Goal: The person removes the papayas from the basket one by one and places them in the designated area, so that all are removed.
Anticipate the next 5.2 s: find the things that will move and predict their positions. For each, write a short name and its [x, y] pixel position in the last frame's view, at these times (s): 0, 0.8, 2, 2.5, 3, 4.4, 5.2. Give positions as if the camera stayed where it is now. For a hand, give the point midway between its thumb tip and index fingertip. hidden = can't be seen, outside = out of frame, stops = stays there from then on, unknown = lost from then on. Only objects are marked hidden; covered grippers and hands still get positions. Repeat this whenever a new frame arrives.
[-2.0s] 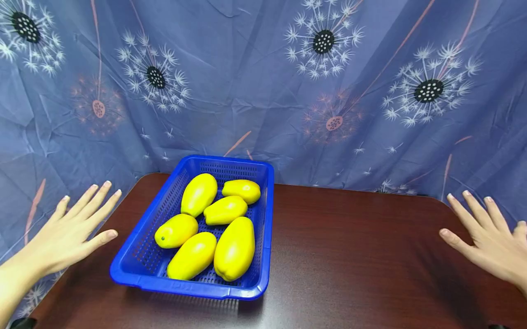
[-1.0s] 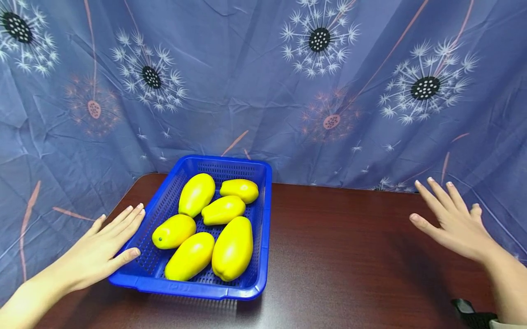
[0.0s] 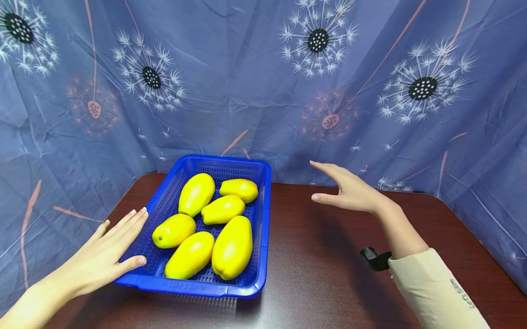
yellow papaya: [174, 231] [174, 231] [174, 231] [172, 231] [171, 232] [168, 220] [187, 181]
right hand: [316, 179] [235, 187] [168, 219] [172, 231] [170, 234] [166, 217] [193, 170]

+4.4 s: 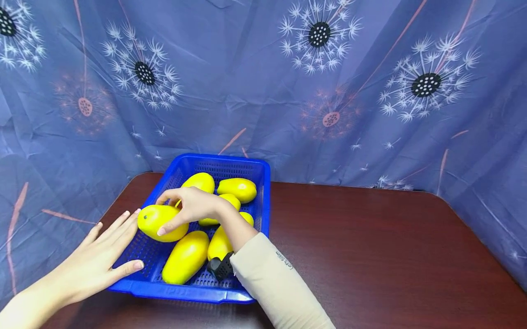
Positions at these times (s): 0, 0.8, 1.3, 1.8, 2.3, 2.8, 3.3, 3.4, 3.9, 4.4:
yellow papaya: [163, 223] [184, 182] [205, 174] [232, 169] [267, 172] [292, 180] [303, 193] [304, 195] [306, 198] [303, 203]
right hand: [161, 219] [189, 170] [214, 161] [244, 154] [280, 159] [306, 171] [313, 185] [315, 186] stops

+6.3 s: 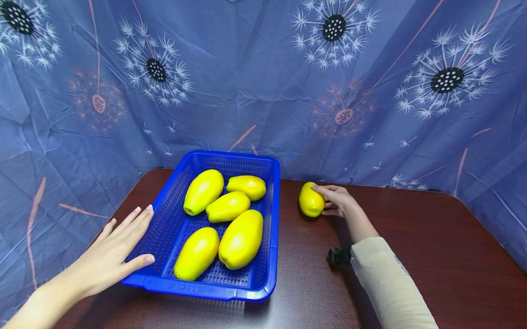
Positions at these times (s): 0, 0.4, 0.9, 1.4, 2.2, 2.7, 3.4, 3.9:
right hand: [322, 188] [332, 177] [309, 154] [271, 152] [235, 161] [220, 170] [215, 180] [214, 180]

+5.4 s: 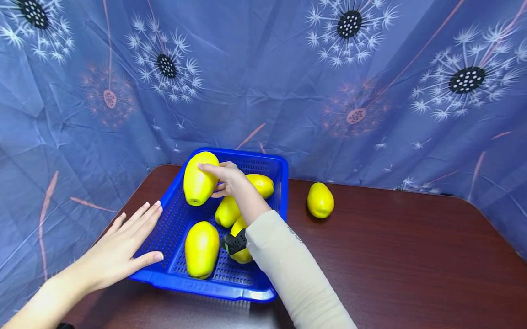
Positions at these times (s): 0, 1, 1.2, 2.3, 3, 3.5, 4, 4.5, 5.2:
yellow papaya: [201, 178] [213, 161] [230, 161] [325, 167] [354, 177] [364, 186] [361, 198] [356, 202] [352, 199]
right hand: [212, 166] [226, 148] [243, 146] [336, 152] [367, 162] [378, 173] [373, 186] [365, 191] [364, 188]

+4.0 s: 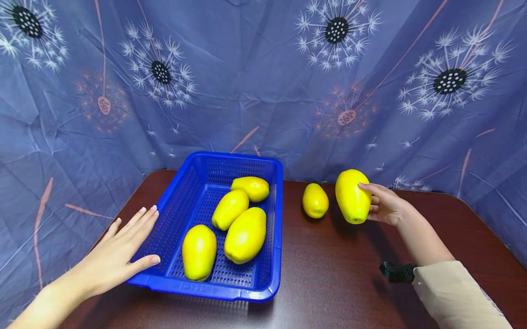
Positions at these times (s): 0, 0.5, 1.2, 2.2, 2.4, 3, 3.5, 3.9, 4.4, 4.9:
yellow papaya: [353, 196] [349, 201] [344, 198] stops
right hand: [365, 185] [358, 190] [357, 187] [357, 189] [356, 189] [358, 189] [374, 175] [358, 152] [299, 151] [246, 163]

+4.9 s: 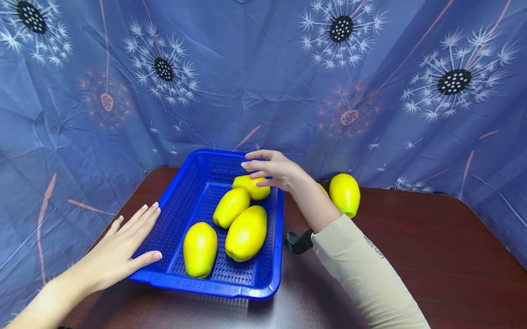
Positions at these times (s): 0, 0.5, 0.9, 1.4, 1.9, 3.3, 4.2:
yellow papaya: [200, 249] [200, 249] [200, 249] [200, 250] [193, 253] [183, 240] [200, 201]
right hand: [248, 161] [211, 180] [198, 208] [201, 228] [191, 239] [182, 226] [206, 183]

